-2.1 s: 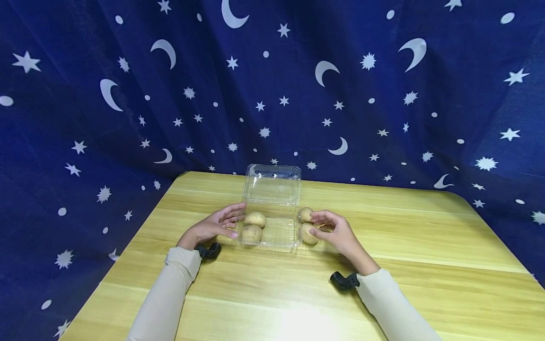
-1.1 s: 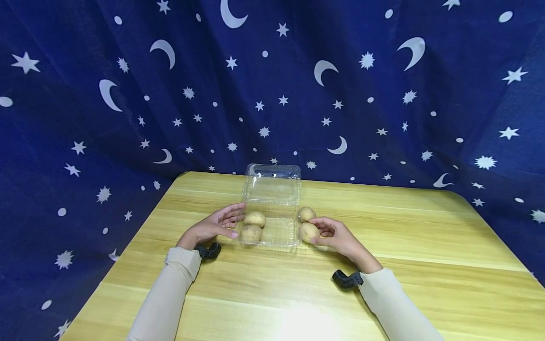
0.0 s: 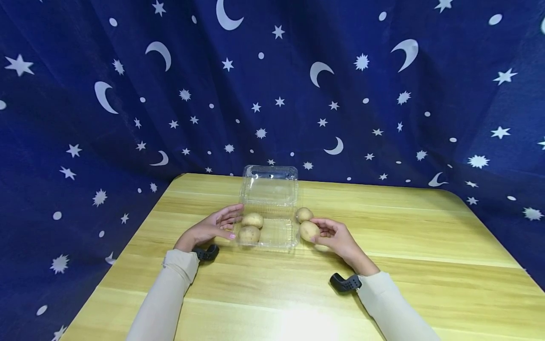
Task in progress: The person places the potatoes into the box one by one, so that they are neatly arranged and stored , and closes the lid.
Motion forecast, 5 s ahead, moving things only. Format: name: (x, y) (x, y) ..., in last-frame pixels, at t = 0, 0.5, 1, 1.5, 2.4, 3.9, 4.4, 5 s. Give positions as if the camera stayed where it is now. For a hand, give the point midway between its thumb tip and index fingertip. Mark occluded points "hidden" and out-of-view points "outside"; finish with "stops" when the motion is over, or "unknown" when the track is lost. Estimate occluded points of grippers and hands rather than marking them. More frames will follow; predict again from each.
yellow potato: (309, 231) (311, 226) (310, 225) (304, 226) (292, 225) (274, 227) (271, 230) (270, 234)
right hand: (318, 232) (322, 226) (319, 226) (314, 227) (300, 226) (281, 228) (277, 231) (276, 236)

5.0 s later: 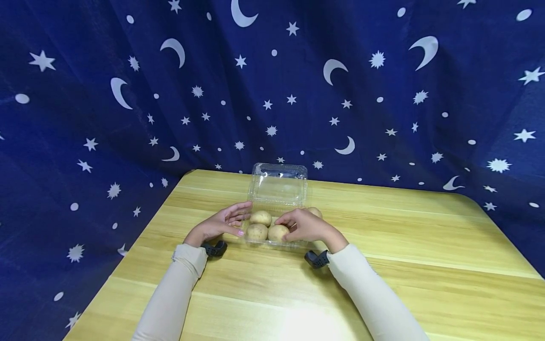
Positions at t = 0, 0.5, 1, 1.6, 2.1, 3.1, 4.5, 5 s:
right hand: (285, 235) (285, 237) (285, 237) (285, 231) (288, 226) (304, 214) (324, 206) (321, 212)

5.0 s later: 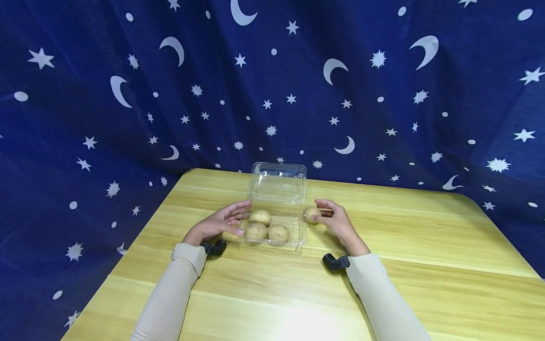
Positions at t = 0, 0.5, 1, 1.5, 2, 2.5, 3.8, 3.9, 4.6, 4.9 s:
yellow potato: (312, 215) (313, 215) (315, 213) (318, 207) (318, 203) (311, 204) (294, 211) (293, 211) (286, 214) (284, 214)
right hand: (320, 211) (319, 214) (322, 214) (326, 208) (325, 203) (319, 203) (300, 211) (299, 212) (291, 214) (289, 214)

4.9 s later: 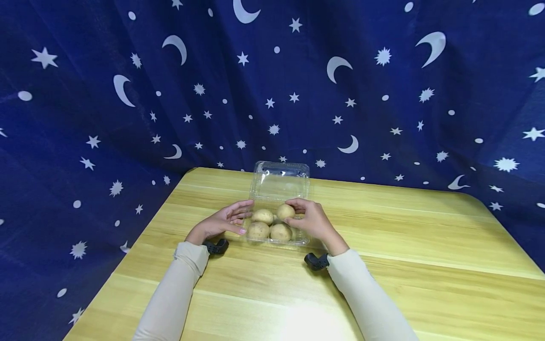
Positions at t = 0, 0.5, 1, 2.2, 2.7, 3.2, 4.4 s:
right hand: (291, 213) (289, 214) (290, 215) (288, 217) (289, 217) (291, 215) (302, 203)

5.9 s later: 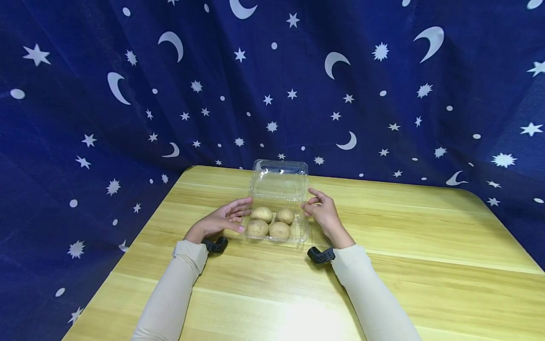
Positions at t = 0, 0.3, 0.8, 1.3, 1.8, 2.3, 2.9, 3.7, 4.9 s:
clear plastic clamshell box: (278, 203) (279, 203) (278, 201) (278, 200) (278, 200) (277, 202) (277, 205) (276, 212) (276, 220)
left hand: (254, 215) (254, 215) (254, 215) (254, 215) (253, 213) (250, 204) (252, 205) (248, 193) (250, 205)

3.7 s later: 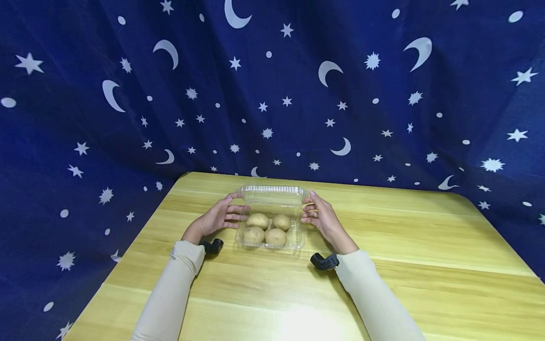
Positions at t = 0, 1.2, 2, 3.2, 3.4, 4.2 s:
left hand: (244, 199) (246, 211) (248, 219) stops
right hand: (313, 199) (311, 209) (310, 218) (305, 225) stops

